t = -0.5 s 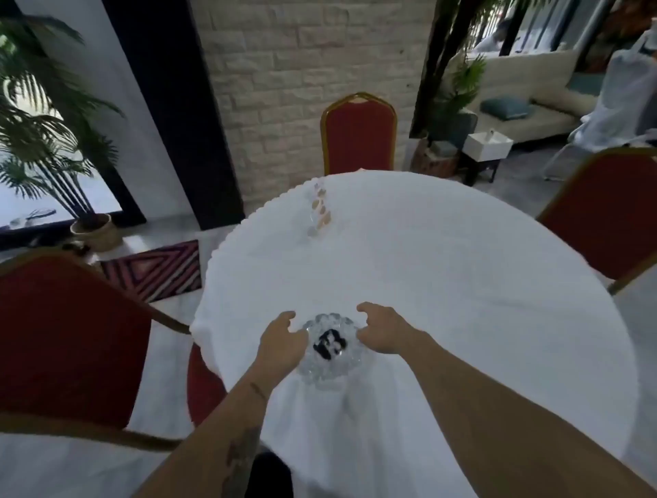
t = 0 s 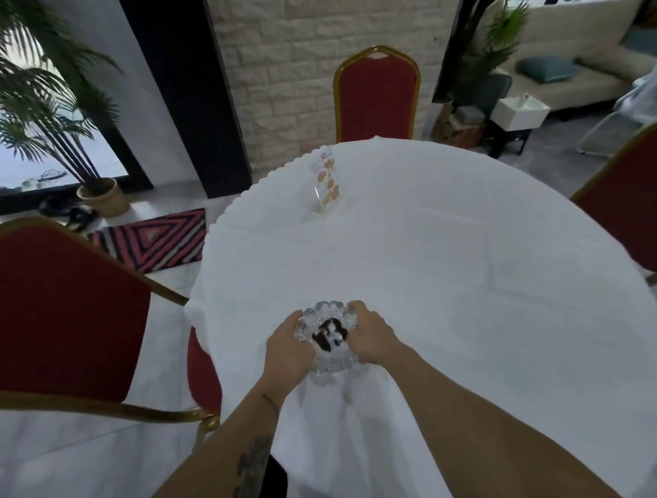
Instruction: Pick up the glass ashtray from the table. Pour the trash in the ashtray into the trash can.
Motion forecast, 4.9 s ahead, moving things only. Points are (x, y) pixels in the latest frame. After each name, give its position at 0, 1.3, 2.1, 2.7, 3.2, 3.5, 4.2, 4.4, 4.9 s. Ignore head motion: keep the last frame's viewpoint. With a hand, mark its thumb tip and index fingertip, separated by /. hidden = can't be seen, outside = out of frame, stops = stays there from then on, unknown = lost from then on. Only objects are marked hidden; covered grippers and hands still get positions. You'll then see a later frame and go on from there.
glass ashtray: (328, 335) outside (221, 497) (236, 495) outside outside outside outside outside
left hand: (302, 345)/(317, 322) outside (211, 488)/(213, 470) (229, 479)/(230, 459) outside/(237, 479) outside/(239, 484) outside/(235, 485) outside/(231, 484) outside/(223, 486)
right hand: (354, 334)/(347, 307) outside (237, 484)/(237, 448) (259, 479)/(244, 464) (262, 492)/(250, 476) outside/(251, 478) (266, 493)/(240, 476) (263, 493)/(238, 478) outside/(237, 474)

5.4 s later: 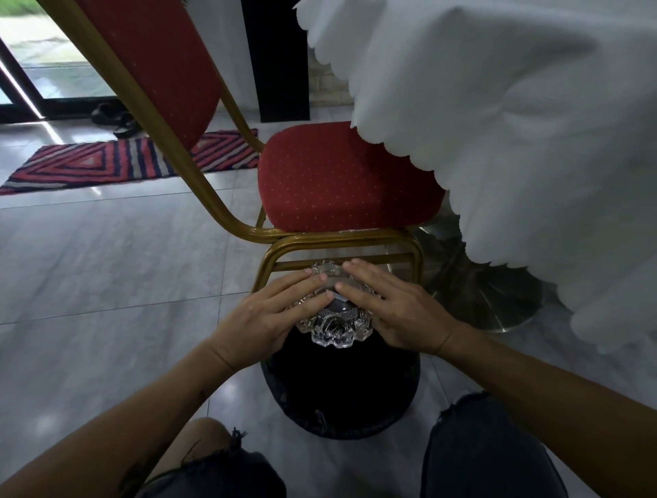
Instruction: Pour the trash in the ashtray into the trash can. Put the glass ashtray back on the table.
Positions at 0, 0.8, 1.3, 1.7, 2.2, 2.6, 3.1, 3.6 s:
glass ashtray: (334, 307) (334, 311) (305, 151) hidden outside outside outside outside
left hand: (302, 307)/(327, 287) (304, 298)/(320, 269) (235, 115)/(273, 35) unknown
right hand: (373, 309)/(338, 278) (365, 301)/(351, 267) (380, 148)/(354, 111) unknown

